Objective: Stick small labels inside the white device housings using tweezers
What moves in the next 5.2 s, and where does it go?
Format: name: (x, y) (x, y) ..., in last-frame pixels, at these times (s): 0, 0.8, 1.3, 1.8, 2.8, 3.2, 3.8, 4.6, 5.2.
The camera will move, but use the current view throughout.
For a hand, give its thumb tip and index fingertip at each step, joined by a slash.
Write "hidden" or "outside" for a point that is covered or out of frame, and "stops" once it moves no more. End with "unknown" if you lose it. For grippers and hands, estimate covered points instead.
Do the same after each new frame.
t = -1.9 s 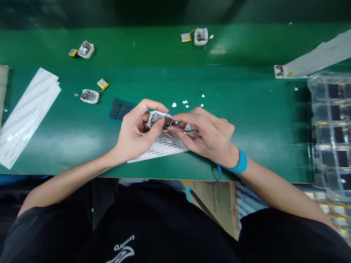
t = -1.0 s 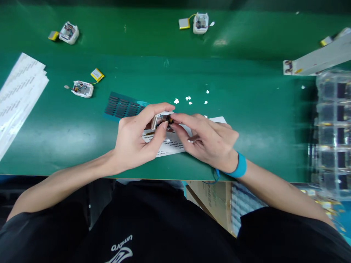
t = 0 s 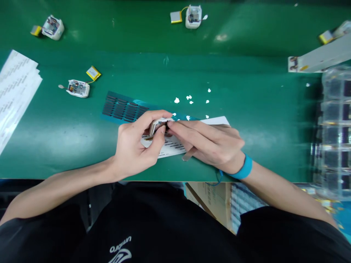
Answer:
metal tweezers: (188, 154) (196, 147) (193, 154) (184, 147) (182, 152) (197, 125) (193, 129) (202, 118) (246, 101)
white device housing with yellow battery: (160, 127) (160, 130) (159, 132) (159, 133) (162, 134) (167, 137) (169, 136) (171, 137) (169, 139)
left hand: (163, 127)/(173, 119) (177, 127)/(172, 126) (170, 130)/(174, 135) (168, 130)/(171, 134) (172, 131)/(161, 133) (176, 137)/(167, 136) (177, 139)/(168, 134) (179, 142)/(176, 130) (180, 140)/(179, 136)
right hand: (174, 136)/(166, 128) (181, 124)/(169, 121) (176, 133)/(167, 129) (190, 121)/(174, 119) (181, 133)/(166, 126) (168, 131)/(176, 136) (176, 126)/(169, 131) (170, 136)/(173, 135) (206, 101)/(205, 130)

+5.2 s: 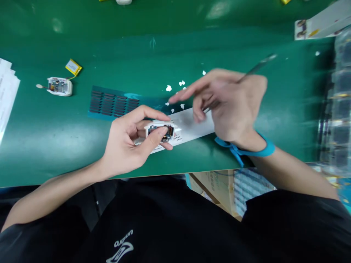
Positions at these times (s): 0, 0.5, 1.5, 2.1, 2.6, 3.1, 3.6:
metal tweezers: (241, 79) (209, 92) (218, 68) (216, 88) (220, 89) (225, 90) (253, 106)
white device housing with yellow battery: (160, 132) hidden hidden (167, 132) (168, 134) (168, 135) (140, 118)
small white label: hidden hidden (181, 116) (163, 133) (164, 134) (164, 135) hidden
left hand: (172, 132)/(171, 127) (166, 140)/(171, 141) (165, 137)/(174, 139) (172, 140)/(185, 119) (171, 141)/(186, 119) (173, 143)/(186, 122) (137, 119)/(151, 112)
right hand: (197, 84)/(198, 118) (196, 82)/(187, 116) (204, 67)/(196, 93) (183, 93)/(181, 116) (187, 94)/(182, 123) (184, 97)/(179, 125) (201, 100)/(176, 112)

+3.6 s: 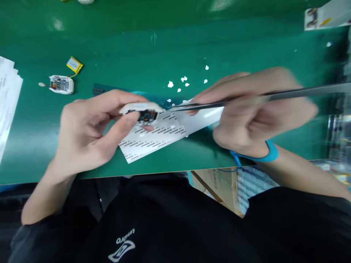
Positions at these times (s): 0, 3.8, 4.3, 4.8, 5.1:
metal tweezers: (261, 98) (212, 117) (202, 131) (191, 131) hidden
white device housing with yellow battery: (141, 114) (138, 90) outside outside outside
white device housing with yellow battery: outside outside outside outside (47, 18)
left hand: (138, 115)/(153, 107) (149, 94)/(136, 80) outside unknown
right hand: (204, 93)/(178, 107) (186, 113)/(174, 87) (186, 118)/(169, 118) (180, 127)/(163, 124) unknown

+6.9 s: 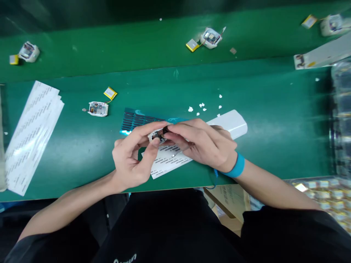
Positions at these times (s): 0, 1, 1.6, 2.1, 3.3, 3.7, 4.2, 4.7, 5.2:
metal tweezers: hidden hidden (181, 140) (169, 136) hidden (306, 113) (235, 143) (240, 149) (281, 143)
white device housing with yellow battery: (159, 135) (159, 132) (160, 134) (156, 128) (167, 142) hidden hidden hidden (170, 160)
left hand: (162, 139)/(171, 125) (159, 136)/(169, 124) (168, 127)/(167, 128) (164, 127)/(154, 121) (180, 150)/(176, 139) (183, 165)/(179, 163) (183, 164)/(181, 164) (181, 163)/(183, 162) (183, 162)/(188, 160)
right hand: (169, 134)/(165, 131) (171, 137)/(159, 134) (179, 124)/(162, 126) (180, 122)/(159, 120) unknown

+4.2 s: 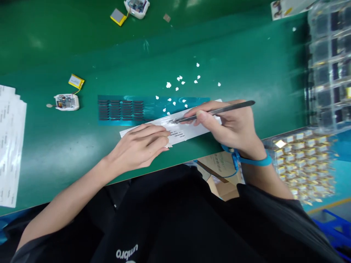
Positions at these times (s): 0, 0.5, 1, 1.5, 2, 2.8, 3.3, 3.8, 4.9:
metal tweezers: (214, 112) (220, 118) (255, 103) (200, 101) (198, 102) (196, 102) (196, 102) (226, 112) (192, 124)
white device housing with yellow battery: hidden hidden (161, 142) (155, 127) (155, 129) (155, 130) (154, 130) (143, 115) (148, 134)
white printed label sheet: (174, 128) (175, 126) (181, 126) (177, 135) stops
small white label: hidden hidden (203, 119) (150, 129) (148, 130) (149, 132) (149, 131) hidden hidden
left hand: (169, 144)/(167, 144) (167, 144)/(170, 142) (167, 142)/(171, 139) (163, 138)/(165, 116) (162, 142)/(169, 118) (161, 144)/(170, 121) (161, 142)/(167, 119) (149, 119)/(153, 110) (153, 139)/(153, 135)
right hand: (195, 115)/(187, 125) (205, 116)/(202, 134) (237, 102)/(219, 113) (177, 101)/(172, 115) (173, 104)/(170, 114) (171, 105)/(170, 120) (168, 107)/(167, 119) (156, 143)/(156, 130) (172, 114)/(165, 111)

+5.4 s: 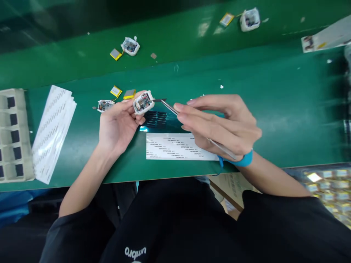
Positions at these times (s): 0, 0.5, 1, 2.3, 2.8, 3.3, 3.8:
metal tweezers: (199, 129) (179, 137) (181, 138) hidden hidden (199, 91) (222, 112)
white device housing with yellow battery: (144, 102) (139, 105) (145, 110) hidden hidden (73, 80) (50, 60)
small black foam strip: (160, 100) (148, 114) (147, 120) hidden hidden hidden hidden
left hand: (137, 99)/(145, 103) (144, 103)/(129, 115) (149, 109)/(133, 119) unknown
right hand: (177, 120)/(169, 114) (171, 129)/(158, 127) (174, 132)/(161, 131) unknown

